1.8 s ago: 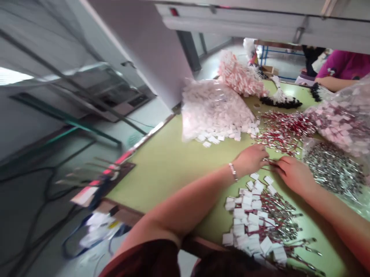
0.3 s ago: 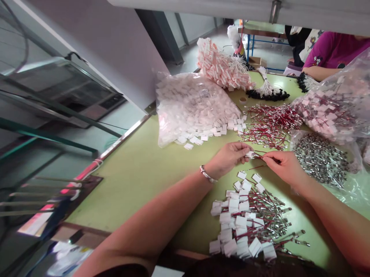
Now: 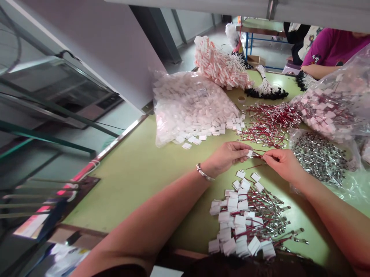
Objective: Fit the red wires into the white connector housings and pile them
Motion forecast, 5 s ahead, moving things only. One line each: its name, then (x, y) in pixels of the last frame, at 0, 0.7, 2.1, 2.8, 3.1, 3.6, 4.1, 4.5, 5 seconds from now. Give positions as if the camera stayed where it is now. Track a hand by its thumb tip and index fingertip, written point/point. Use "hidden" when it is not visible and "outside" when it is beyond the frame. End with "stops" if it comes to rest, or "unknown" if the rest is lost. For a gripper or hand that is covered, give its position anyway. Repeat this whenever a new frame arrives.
white connector housing: (250, 154) (251, 159) (250, 198) (253, 200) stops
white connector housing: (187, 145) (187, 145) (187, 145) (216, 146) (218, 147) (232, 144) (248, 151) (253, 156) (251, 158)
red wire with metal terminals: (258, 155) (257, 159) (260, 197) hidden hidden hidden hidden hidden hidden
left hand: (250, 152)/(251, 150) (256, 158)/(252, 158) (192, 140)/(194, 139) (211, 148)/(210, 143) (216, 147)/(219, 147) (235, 147)/(237, 147) (247, 148)/(248, 149) (254, 155)/(251, 153) (244, 150)/(241, 147)
right hand: (264, 158)/(262, 164) (260, 161)/(260, 168) (255, 193)/(259, 198) (261, 160)/(261, 162) (262, 159)/(260, 160) (264, 159)/(262, 162) (260, 162)/(258, 169) (259, 163)/(263, 172) (256, 170)/(257, 177)

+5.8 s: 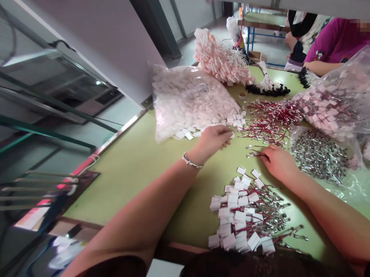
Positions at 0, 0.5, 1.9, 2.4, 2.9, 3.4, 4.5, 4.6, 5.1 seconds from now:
white connector housing: (232, 136) (250, 150) hidden hidden hidden hidden hidden hidden hidden
white connector housing: (208, 142) (208, 142) (213, 140) (226, 143) (249, 152) (250, 153) hidden hidden hidden
white connector housing: hidden hidden hidden hidden hidden hidden (217, 137) (218, 137) (224, 140)
left hand: (233, 135)/(234, 135) (251, 147)/(251, 148) (215, 142)/(210, 142) (223, 144)/(227, 146) (250, 150)/(250, 149) (249, 153)/(253, 151) (218, 131)/(211, 135) (219, 133)/(214, 136) (224, 143)/(227, 138)
right hand: (263, 155)/(264, 159) (263, 157)/(262, 161) (265, 156)/(266, 158) (265, 155)/(266, 160) (260, 158)/(262, 167) (259, 161)/(261, 170) (258, 165)/(263, 173) (264, 154)/(264, 159) (261, 153)/(261, 154)

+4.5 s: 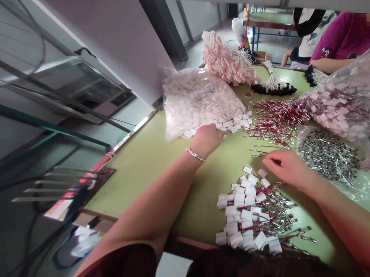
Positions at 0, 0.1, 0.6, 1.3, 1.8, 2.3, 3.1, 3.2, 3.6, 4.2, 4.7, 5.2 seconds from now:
white connector housing: (223, 136) (225, 136) (230, 139) (251, 144) (255, 148) (257, 157) hidden hidden hidden hidden hidden hidden
white connector housing: hidden hidden hidden hidden hidden hidden hidden hidden (237, 132) (249, 140) (254, 146) (259, 152)
red wire with metal terminals: hidden hidden hidden hidden hidden hidden (261, 155) (261, 155) (261, 155) (263, 148) (260, 152) (263, 155)
left hand: (225, 130)/(218, 134) (225, 133)/(221, 135) (230, 143)/(233, 138) (251, 144)/(252, 141) (255, 148)/(256, 146) (260, 158)/(257, 156) (232, 131)/(235, 130) (232, 133)/(236, 134) (235, 134)/(236, 135) (249, 143)/(253, 137) (254, 143)/(252, 141) (263, 153)/(260, 153)
right hand: (264, 165)/(269, 173) (270, 154)/(270, 158) (267, 153)/(267, 153) (266, 154)/(264, 157) (263, 159)/(265, 166) (262, 162)/(268, 169) (266, 156)/(266, 164) (271, 150)/(267, 153) (283, 140)/(280, 142) (268, 152)/(266, 153) (263, 156)/(267, 165) (263, 158)/(267, 166)

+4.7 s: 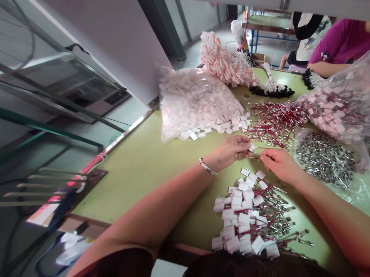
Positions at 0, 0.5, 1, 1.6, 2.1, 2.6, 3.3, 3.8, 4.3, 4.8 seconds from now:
white connector housing: (252, 148) (257, 154) hidden hidden hidden hidden hidden hidden hidden hidden
white connector housing: hidden hidden hidden (237, 134) (237, 138) (251, 144) (255, 155) (256, 154) (257, 159) (256, 162)
red wire with metal terminals: hidden hidden (259, 159) (261, 151) (262, 151) (262, 151) (262, 157) (271, 161) (262, 160) (260, 165)
left hand: (252, 145)/(250, 143) (261, 155)/(258, 155) (229, 134)/(233, 134) (233, 132)/(236, 131) (236, 138)/(240, 136) (252, 146)/(254, 141) (259, 156)/(256, 154) (258, 153)/(255, 151) (262, 159)/(257, 158) (261, 161)/(256, 160)
right hand: (261, 158)/(265, 167) (261, 160)/(265, 168) (265, 159)/(261, 161) (266, 157)/(266, 160) (266, 156)/(267, 161) (265, 155)/(265, 163) (260, 162)/(264, 168) (264, 152)/(260, 164) (263, 162)/(266, 170) (258, 166)/(260, 174)

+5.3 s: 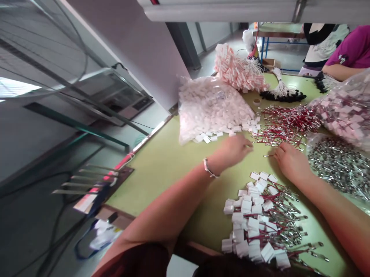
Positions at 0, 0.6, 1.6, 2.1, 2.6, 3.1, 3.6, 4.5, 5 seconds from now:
white connector housing: (243, 147) (251, 145) (267, 159) (268, 165) (265, 177) hidden hidden hidden hidden
red wire with metal terminals: (271, 155) (274, 156) (273, 161) (273, 167) (282, 180) hidden hidden hidden hidden
red wire with metal terminals: hidden hidden hidden hidden hidden (289, 139) (290, 142) (297, 151) (303, 151)
small metal piece: hidden hidden hidden hidden hidden hidden (311, 156) (297, 150) (299, 151)
left hand: (252, 150)/(253, 153) (256, 149)/(257, 143) (267, 160)/(267, 157) (273, 166)/(269, 165) (268, 165)/(265, 169) (278, 146)/(280, 141) (284, 142)/(280, 150) (292, 154)/(290, 162) (296, 152)/(292, 161)
right hand: (276, 155)/(277, 157) (276, 160)/(279, 166) (272, 163)/(277, 172) (273, 168)/(276, 175) (289, 151)/(286, 153) (299, 137)/(300, 140) (312, 161)/(314, 164) (298, 153)/(297, 155) (300, 151)/(298, 155)

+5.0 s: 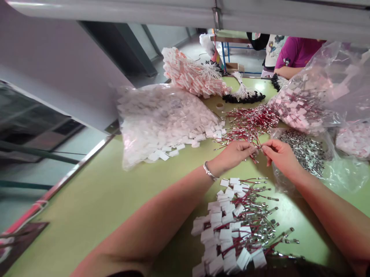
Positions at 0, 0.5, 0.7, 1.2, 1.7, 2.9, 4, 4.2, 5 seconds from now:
red wire with metal terminals: (256, 148) (250, 153) (251, 158) (243, 172) stops
red wire with metal terminals: hidden hidden hidden hidden (248, 142) (253, 155) (241, 172) stops
red wire with metal terminals: hidden hidden hidden hidden hidden hidden (240, 139) (241, 139) (251, 157)
small metal piece: (261, 148) (255, 152) (255, 158) (250, 173) (253, 173) stops
small metal piece: hidden hidden hidden hidden hidden (257, 153) (250, 172) stops
small metal piece: hidden hidden hidden hidden hidden hidden hidden (278, 146) (256, 157)
left hand: (257, 149)/(256, 158) (252, 153)/(252, 162) (253, 159)/(252, 165) (247, 154)/(253, 151) (247, 143)/(249, 145) (252, 156)/(251, 160) (239, 138)/(242, 141) (243, 139)/(245, 144) (250, 155)/(251, 160)
right hand: (261, 147)/(261, 151) (257, 155)/(257, 158) (257, 158)/(259, 164) (252, 168)/(257, 172) (280, 153)/(278, 151) (259, 158)/(257, 162) (277, 150)/(278, 153) (279, 146)/(279, 148) (257, 156)/(261, 163)

